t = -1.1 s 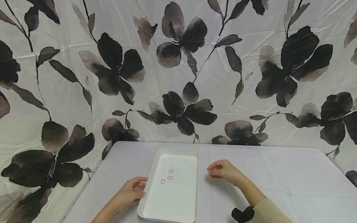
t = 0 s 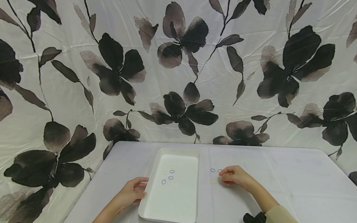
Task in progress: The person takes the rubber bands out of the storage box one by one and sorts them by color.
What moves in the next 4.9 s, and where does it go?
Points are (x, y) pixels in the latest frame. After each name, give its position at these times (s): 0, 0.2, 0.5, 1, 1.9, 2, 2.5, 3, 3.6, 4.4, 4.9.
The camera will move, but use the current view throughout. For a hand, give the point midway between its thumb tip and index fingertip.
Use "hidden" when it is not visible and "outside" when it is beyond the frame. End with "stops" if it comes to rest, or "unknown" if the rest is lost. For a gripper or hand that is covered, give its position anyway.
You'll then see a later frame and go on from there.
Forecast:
right hand: (214, 176) (215, 177) (215, 179) (213, 181) (213, 178) (212, 176) (206, 170) (198, 166) (187, 164) (172, 170) (167, 176)

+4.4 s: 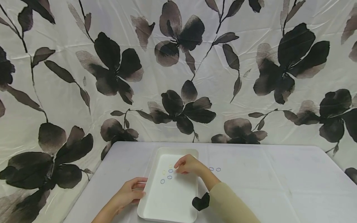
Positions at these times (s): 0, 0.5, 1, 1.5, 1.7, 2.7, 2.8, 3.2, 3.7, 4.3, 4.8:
blue rubber band: (170, 177) (170, 177) (170, 178) (179, 171) (182, 170) (209, 158) (211, 158) (219, 160) (224, 165) (226, 168) (225, 169)
right hand: (171, 169) (166, 175) (167, 177) (176, 172) (180, 169) (204, 156) (206, 156) (213, 158) (218, 163) (220, 167) (219, 167)

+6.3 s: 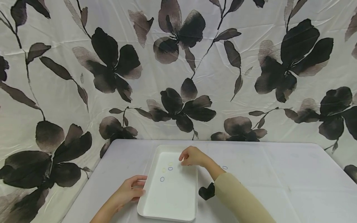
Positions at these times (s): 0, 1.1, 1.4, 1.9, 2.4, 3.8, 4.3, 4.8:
blue rubber band: (162, 179) (162, 179) (162, 179) (163, 180) (165, 179) (182, 171) (191, 169) (201, 165)
right hand: (176, 162) (157, 179) (158, 178) (160, 178) (161, 176) (177, 169) (186, 167) (197, 162)

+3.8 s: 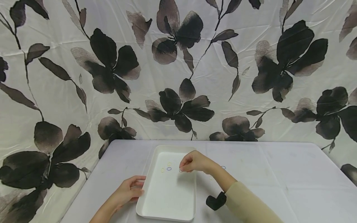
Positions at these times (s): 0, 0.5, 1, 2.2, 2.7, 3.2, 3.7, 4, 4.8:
blue rubber band: (181, 170) (190, 168) (200, 164) (221, 167) (227, 166) (229, 167) stops
right hand: (176, 169) (185, 167) (196, 162) (216, 164) (221, 164) (223, 165) (224, 166) (224, 166) (216, 150)

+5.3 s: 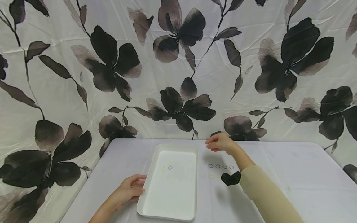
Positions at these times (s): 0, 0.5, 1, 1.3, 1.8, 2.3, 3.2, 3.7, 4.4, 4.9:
yellow rubber band: (170, 163) (170, 163) (170, 163) (170, 163) (170, 163) (171, 164) (170, 163) (171, 164) (176, 165) (183, 163)
right hand: (201, 144) (183, 150) (170, 158) (168, 158) (166, 161) (167, 163) (166, 160) (166, 160) (171, 161) (177, 159)

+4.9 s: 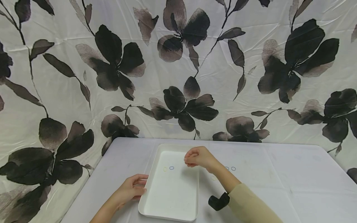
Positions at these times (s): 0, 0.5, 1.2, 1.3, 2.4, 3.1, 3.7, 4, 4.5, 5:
yellow rubber band: (186, 163) (194, 163) (204, 164) (206, 165) (226, 175) (229, 179) stops
right hand: (180, 159) (187, 158) (198, 160) (200, 160) (219, 170) (222, 177) (223, 176) (222, 171) (210, 159) (198, 154)

